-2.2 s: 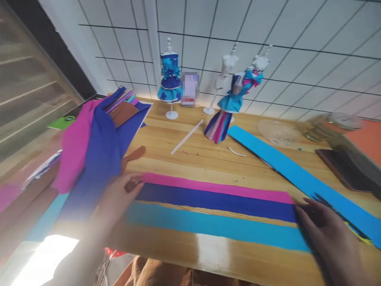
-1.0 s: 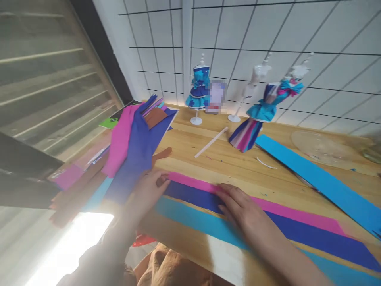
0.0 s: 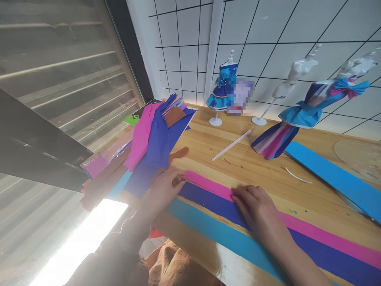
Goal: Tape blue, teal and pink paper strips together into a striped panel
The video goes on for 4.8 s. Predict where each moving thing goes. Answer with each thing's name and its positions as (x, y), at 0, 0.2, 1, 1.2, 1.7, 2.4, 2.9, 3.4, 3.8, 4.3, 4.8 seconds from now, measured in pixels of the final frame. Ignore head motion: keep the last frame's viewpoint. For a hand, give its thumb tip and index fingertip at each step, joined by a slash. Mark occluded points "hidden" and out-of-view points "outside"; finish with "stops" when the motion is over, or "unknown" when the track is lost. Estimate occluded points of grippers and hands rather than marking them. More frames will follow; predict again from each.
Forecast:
pink paper strip: (250, 202) (252, 203) (257, 206) (263, 212) (255, 215) (258, 249) (253, 269) (250, 268) (249, 242) stops
teal paper strip: (237, 241) (237, 241) (237, 241) (237, 241) (237, 241) (237, 241) (237, 241) (237, 241) (237, 241) (237, 241) (259, 233)
dark blue paper strip: (247, 218) (247, 218) (247, 218) (247, 218) (247, 218) (247, 218) (247, 218) (247, 218) (274, 228) (279, 213) (280, 212)
left hand: (184, 181)/(186, 177) (184, 180)/(187, 177) (184, 176)/(182, 169) (197, 186)/(196, 170) (223, 207)/(217, 201) (193, 225)/(185, 218) (182, 221)/(175, 220) (188, 210)/(185, 203) (199, 239)/(208, 200) (209, 219)/(215, 188) (194, 190)/(192, 187)
right hand: (235, 197)/(231, 193) (239, 196)/(237, 197) (247, 199)/(244, 196) (244, 203)/(240, 201) (254, 207)/(249, 198) (373, 280)/(351, 258) outside outside (335, 284)/(329, 248) (330, 259)/(327, 231) outside/(342, 271)

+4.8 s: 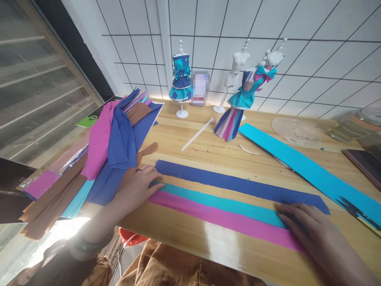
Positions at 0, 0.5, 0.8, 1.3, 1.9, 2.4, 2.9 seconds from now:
teal paper strip: (223, 204) (221, 202) (220, 198) (222, 193) stops
left hand: (164, 183)/(163, 181) (162, 180)/(161, 183) (159, 178)/(161, 174) (160, 172)/(157, 160) (161, 170)/(158, 156) stops
right hand: (290, 220)/(278, 213) (291, 224)/(283, 216) (289, 218)/(283, 211) (287, 208)/(282, 199) (288, 207)/(292, 201) (309, 204)/(312, 197) (325, 205)/(339, 199)

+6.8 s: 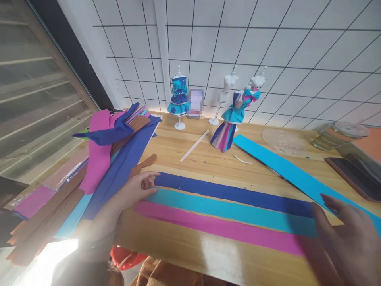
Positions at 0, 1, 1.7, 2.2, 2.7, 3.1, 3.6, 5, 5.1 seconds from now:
white tape roll: hidden hidden hidden (296, 164) (304, 207) (272, 224) (224, 241) (192, 211) (190, 211)
small white tape scrap: hidden hidden hidden hidden hidden (284, 259) (258, 256) (284, 220) (283, 216)
left hand: (158, 188)/(160, 176) (158, 178)/(157, 174) (157, 178)/(157, 174) (157, 178)/(157, 174) (156, 175)/(156, 172) (182, 202)/(188, 194) (210, 228)/(210, 224) (182, 205)/(181, 207) (180, 205)/(179, 207)
right hand: (314, 207)/(316, 195) (276, 177)/(271, 172) (269, 168)/(270, 172) (317, 162)/(311, 169) (341, 203)/(343, 232) (304, 215)/(311, 261) (255, 229)/(235, 226) (287, 219)/(281, 201) (286, 214)/(281, 196)

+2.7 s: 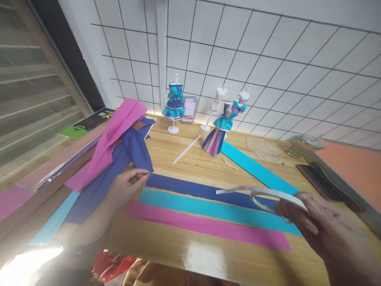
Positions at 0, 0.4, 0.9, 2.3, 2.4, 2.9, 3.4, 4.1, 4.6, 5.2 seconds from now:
white tape roll: (277, 203) (253, 217) (213, 234) (183, 210) (182, 210) (181, 232) (182, 235) (183, 234) (184, 238) (182, 240)
small white tape scrap: hidden (261, 241) (241, 237) (260, 213) (259, 210) (246, 172) (257, 162) (201, 160) (189, 151) (190, 151)
left hand: (149, 176)/(148, 173) (175, 201)/(180, 195) (201, 224)/(200, 221) (174, 205)/(173, 207) (172, 205)/(171, 208) (176, 228)/(166, 229) (176, 230)/(168, 233) (176, 233)/(170, 229) (173, 232)/(170, 230) (172, 235)/(170, 230)
right hand: (302, 198)/(304, 222) (277, 207)/(281, 245) (239, 221)/(223, 221) (264, 214)/(260, 199) (263, 210)/(260, 195) (247, 173)/(250, 164) (254, 161)/(258, 156) (200, 158)/(202, 149) (189, 156)/(189, 143) (189, 156)/(191, 144)

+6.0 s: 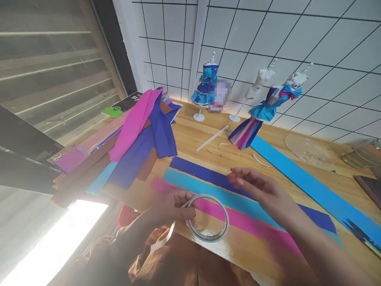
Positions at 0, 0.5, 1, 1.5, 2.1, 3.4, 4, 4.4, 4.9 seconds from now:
white tape roll: (207, 218) (239, 227) (257, 218) (261, 246) (267, 265) (273, 285) (260, 261) (239, 225) (237, 211)
black and yellow snips: (364, 235) (364, 235) (364, 235) (364, 235) (364, 235) (364, 235) (364, 235) (364, 235) (378, 243)
left hand: (200, 213)/(195, 210) (214, 228)/(211, 220) (205, 211)/(203, 210) (224, 235)/(221, 199) (224, 223)/(220, 230) (234, 257)/(233, 274) (226, 233)/(225, 242) (230, 234)/(227, 240) (229, 210)/(226, 216)
right hand: (236, 181)/(232, 174) (254, 218)/(248, 227) (273, 212)/(260, 210) (277, 230)/(278, 254) (257, 224)/(248, 228) (249, 234)/(239, 241) (261, 228)/(245, 222) (265, 231)/(247, 221) outside/(373, 254)

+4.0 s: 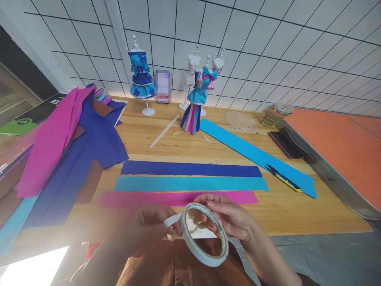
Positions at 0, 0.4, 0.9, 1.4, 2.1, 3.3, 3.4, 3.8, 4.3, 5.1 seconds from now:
white tape roll: (204, 234) (180, 212) (177, 199) (179, 211) (184, 261) (182, 255) (183, 251) (186, 253) (183, 241) (208, 184)
black and yellow snips: (284, 178) (284, 178) (281, 175) (263, 182) (209, 233) (204, 239) (204, 237) (204, 239) (219, 217) (224, 202)
long white tape backing piece: hidden hidden hidden hidden (139, 277) (186, 267) (182, 268) (184, 267) (187, 231) (151, 221)
left hand: (168, 227)/(171, 235) (171, 226)/(169, 234) (170, 202)/(167, 210) (169, 197)/(164, 209) (186, 236)/(182, 236) (199, 224)/(198, 223) (203, 219)/(200, 220) (208, 219)/(203, 215) (197, 199)/(193, 201) (159, 196)/(159, 198)
right hand: (207, 203)/(196, 203) (211, 203)/(201, 200) (287, 181)/(281, 183) (262, 181)/(257, 181) (210, 226)/(212, 240) (207, 231)/(216, 247) (207, 228)/(211, 246) (204, 231)/(209, 252) (221, 212)/(220, 229) (206, 202)/(208, 200)

